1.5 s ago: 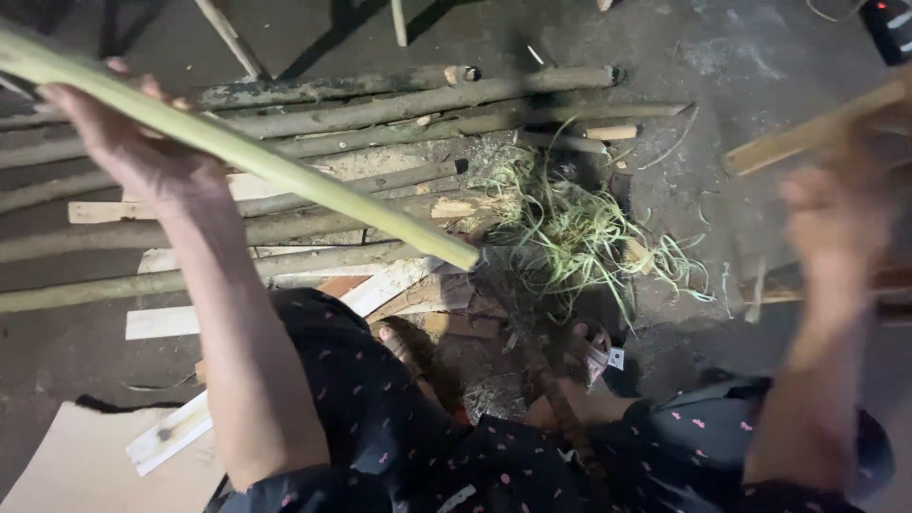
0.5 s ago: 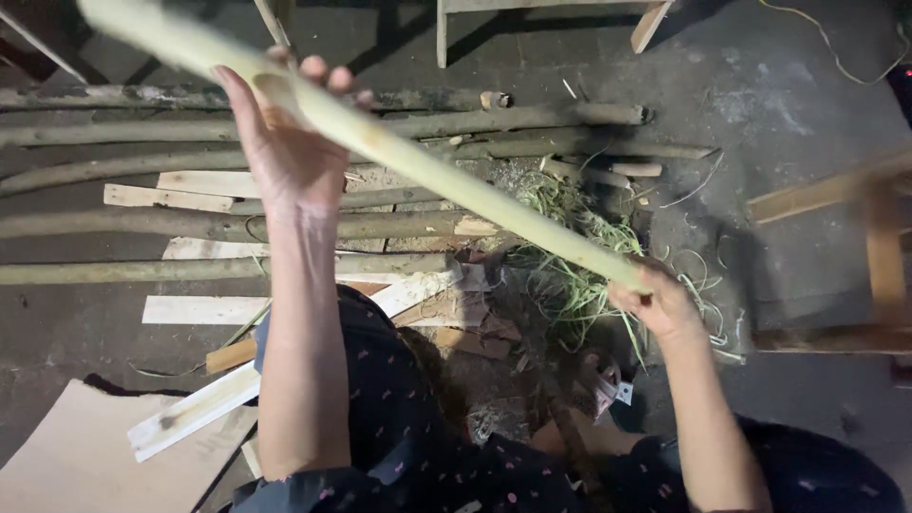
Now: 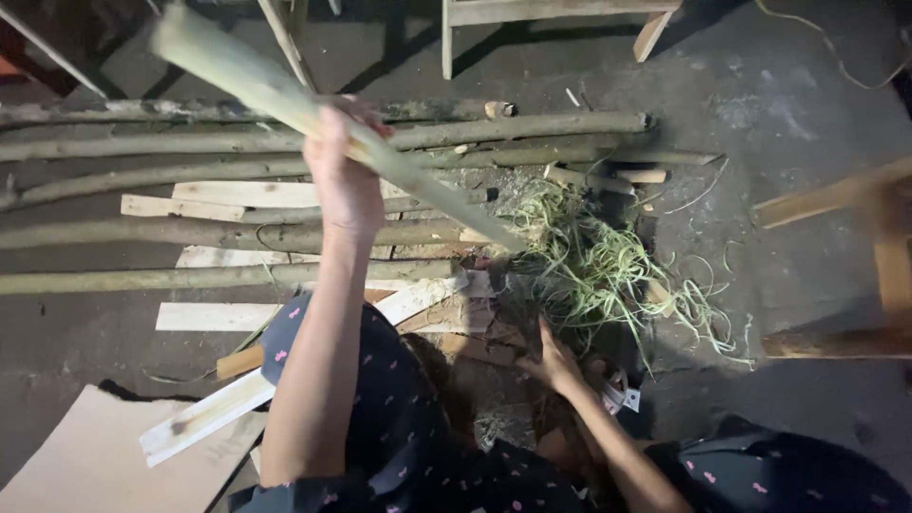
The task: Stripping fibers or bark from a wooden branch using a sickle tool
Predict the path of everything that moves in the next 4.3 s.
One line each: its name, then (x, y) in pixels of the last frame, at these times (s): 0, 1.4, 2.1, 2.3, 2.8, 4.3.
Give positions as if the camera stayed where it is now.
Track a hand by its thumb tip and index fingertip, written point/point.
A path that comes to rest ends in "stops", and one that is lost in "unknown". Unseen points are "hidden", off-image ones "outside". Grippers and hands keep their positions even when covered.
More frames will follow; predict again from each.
peeled pale green branch: (363, 145) (377, 215) (396, 210) (400, 209) (389, 231) (405, 187)
sickle with wooden handle: (547, 373) (462, 304) (489, 305) (465, 317) (477, 316) (523, 301)
left hand: (328, 118)/(348, 112) (312, 184)/(312, 185) (334, 181)/(335, 174) (342, 188)/(343, 180) (309, 207)/(317, 199) (420, 169)/(408, 154)
right hand: (521, 366)/(545, 316) (439, 315)/(443, 320) (462, 306)/(460, 302) (458, 314)/(456, 314) (453, 314)/(456, 316) (491, 285)/(495, 293)

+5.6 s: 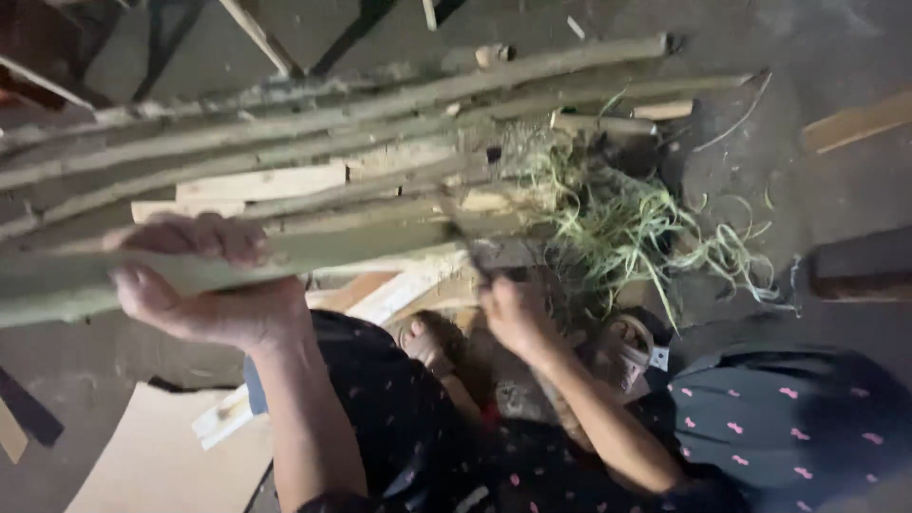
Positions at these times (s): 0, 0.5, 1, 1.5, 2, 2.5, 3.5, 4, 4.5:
peeled pale green branch: (278, 256) (262, 257) (382, 215) (536, 250) (517, 219) (432, 191) (547, 262) (549, 267) (568, 269)
sickle with wooden handle: (499, 302) (552, 293) (565, 289) (638, 290) (612, 302) (637, 299) (647, 294) (641, 300) (630, 299)
left hand: (126, 271)/(168, 248) (185, 236)/(197, 239) (436, 213)/(410, 173) (569, 268)/(564, 233) (568, 237)/(548, 173) (478, 190)/(468, 190) (517, 195)/(487, 157) (517, 252)/(480, 160) (584, 304)/(579, 243)
right hand: (484, 291)/(488, 305) (532, 267)/(532, 269) (557, 261)/(545, 275) (616, 286)/(604, 256) (598, 299)/(574, 269) (624, 303)/(602, 276) (657, 278)/(589, 236) (643, 288)/(585, 235) (648, 295)/(587, 285)

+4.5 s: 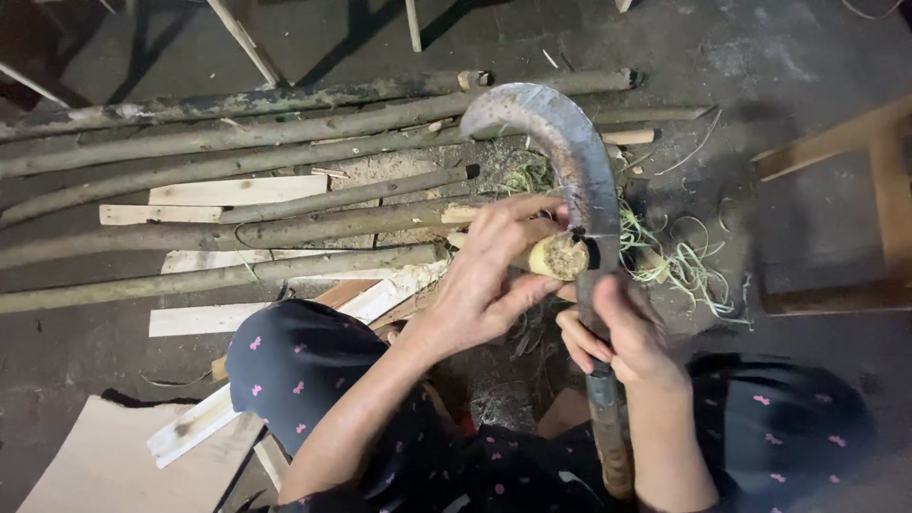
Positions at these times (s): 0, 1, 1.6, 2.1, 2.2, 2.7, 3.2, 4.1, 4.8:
peeled pale green branch: (544, 255) (491, 196) (399, 182) (394, 206) (397, 207) (396, 206) (408, 207) stops
sickle with wooden handle: (598, 285) (672, 304) (564, 308) (502, 286) (469, 295) (468, 290) (475, 290) (464, 294) (442, 307)
left hand: (558, 283)/(555, 228) (517, 189)/(506, 195) (329, 125)/(297, 118) (309, 167)/(284, 138) (316, 179)/(268, 137) (308, 189)/(250, 151) (327, 187)/(266, 128) (329, 185)/(268, 124) (297, 196)/(322, 209)
right hand: (614, 279)/(560, 275) (676, 356)/(656, 238) (544, 300)/(547, 284) (487, 276)/(488, 296) (455, 287)/(456, 297) (457, 283)/(456, 294) (462, 290)/(463, 304) (453, 294)/(458, 293) (434, 311)/(446, 311)

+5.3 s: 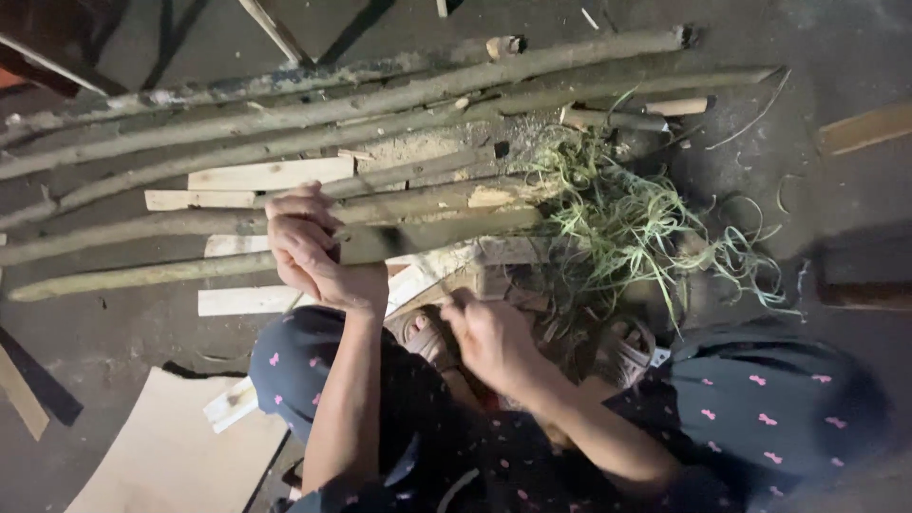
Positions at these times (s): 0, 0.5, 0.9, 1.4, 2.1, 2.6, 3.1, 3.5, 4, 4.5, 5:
peeled pale green branch: (413, 238) (419, 240) (419, 225) (406, 231) (424, 227) (418, 230) (428, 230) (427, 237) (439, 226) (434, 239) (415, 227)
sickle with wooden handle: (463, 311) (516, 292) (478, 303) (462, 312) (472, 307) (484, 291) (476, 296) (501, 292) (474, 302) (516, 291) (465, 294)
left hand: (288, 235)/(323, 247) (292, 222)/(324, 235) (300, 195)/(329, 209) (284, 208)/(321, 215) (304, 197)/(333, 213) (319, 203)/(324, 212) (309, 211)/(338, 225) (312, 213)/(335, 227) (330, 206)/(349, 221) (307, 209)/(333, 225) (287, 212)/(314, 220)
right hand: (460, 313)/(463, 318) (493, 279)/(501, 287) (467, 309)/(472, 314) (463, 310)/(472, 322) (464, 310)/(466, 305) (476, 295)/(476, 283) (453, 296)/(455, 303) (481, 297)/(472, 293) (484, 304)/(481, 308) (491, 288)/(491, 289) (452, 299)/(461, 305)

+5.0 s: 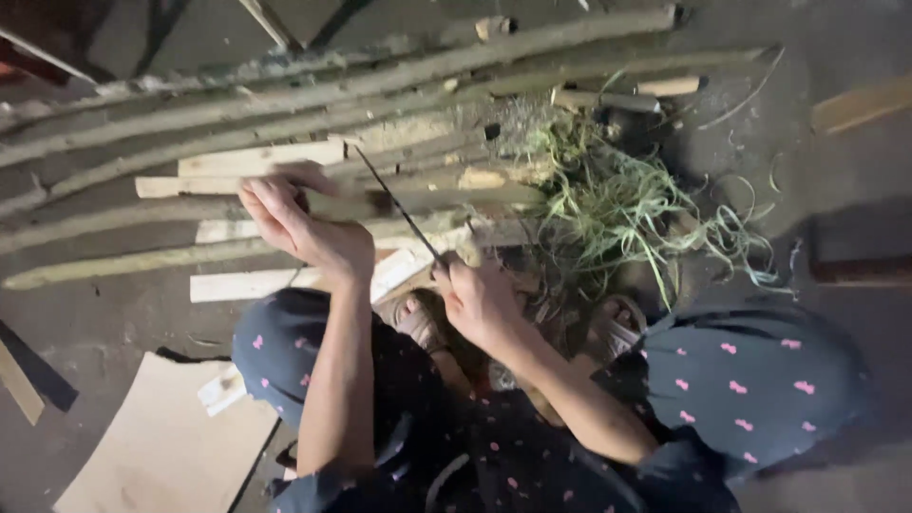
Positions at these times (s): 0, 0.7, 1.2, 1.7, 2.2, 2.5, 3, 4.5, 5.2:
peeled pale green branch: (392, 204) (407, 205) (413, 212) (412, 252) (405, 243) (416, 228) (427, 224) (443, 194) (439, 189)
sickle with wooden handle: (449, 274) (491, 264) (501, 258) (479, 250) (579, 225) (578, 261) (577, 267) (541, 273) (553, 268)
left hand: (262, 189)/(290, 198) (316, 193)/(268, 179) (337, 204)/(281, 183) (381, 250)/(334, 216) (346, 231)/(318, 201) (341, 196)/(351, 178) (363, 185)/(380, 173) (455, 175)/(431, 143) (451, 161)/(418, 125)
right hand: (436, 279)/(446, 285) (472, 271)/(460, 270) (469, 254)/(466, 252) (437, 244)/(435, 244) (534, 196)/(545, 203) (542, 221)/(541, 223) (547, 238)/(554, 231) (494, 233)/(509, 205) (524, 220)/(523, 230)

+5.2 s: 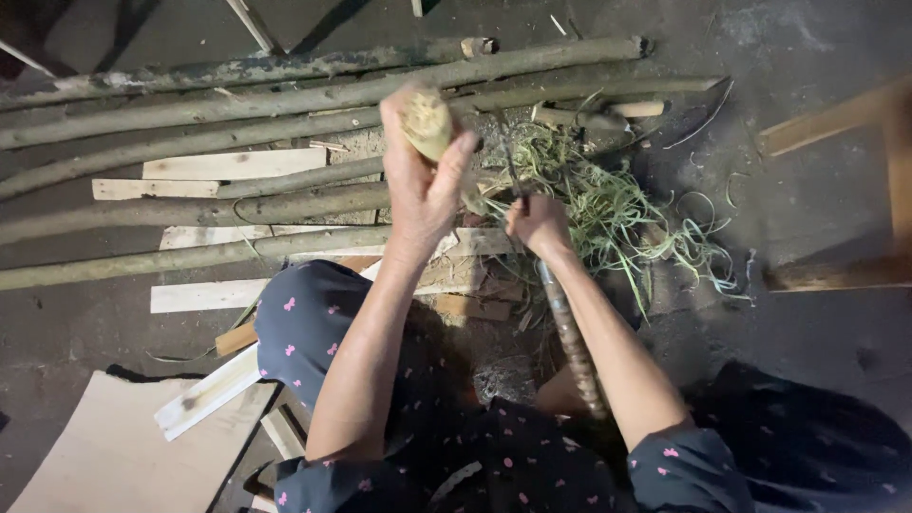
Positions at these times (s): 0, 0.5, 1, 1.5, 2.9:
peeled pale green branch: (456, 164) (422, 148) (334, 131) (290, 174) (389, 180)
sickle with wooden handle: (542, 259) (692, 328) (673, 319) (577, 344) (587, 349)
left hand: (471, 134)/(436, 97) (412, 105)/(375, 68) (377, 122)/(370, 118) (125, 140)/(183, 140) (203, 141)/(254, 159)
right hand: (513, 212)/(512, 222) (678, 272)/(683, 271) (696, 256)/(665, 250) (552, 288)/(573, 266) (539, 231)/(562, 129)

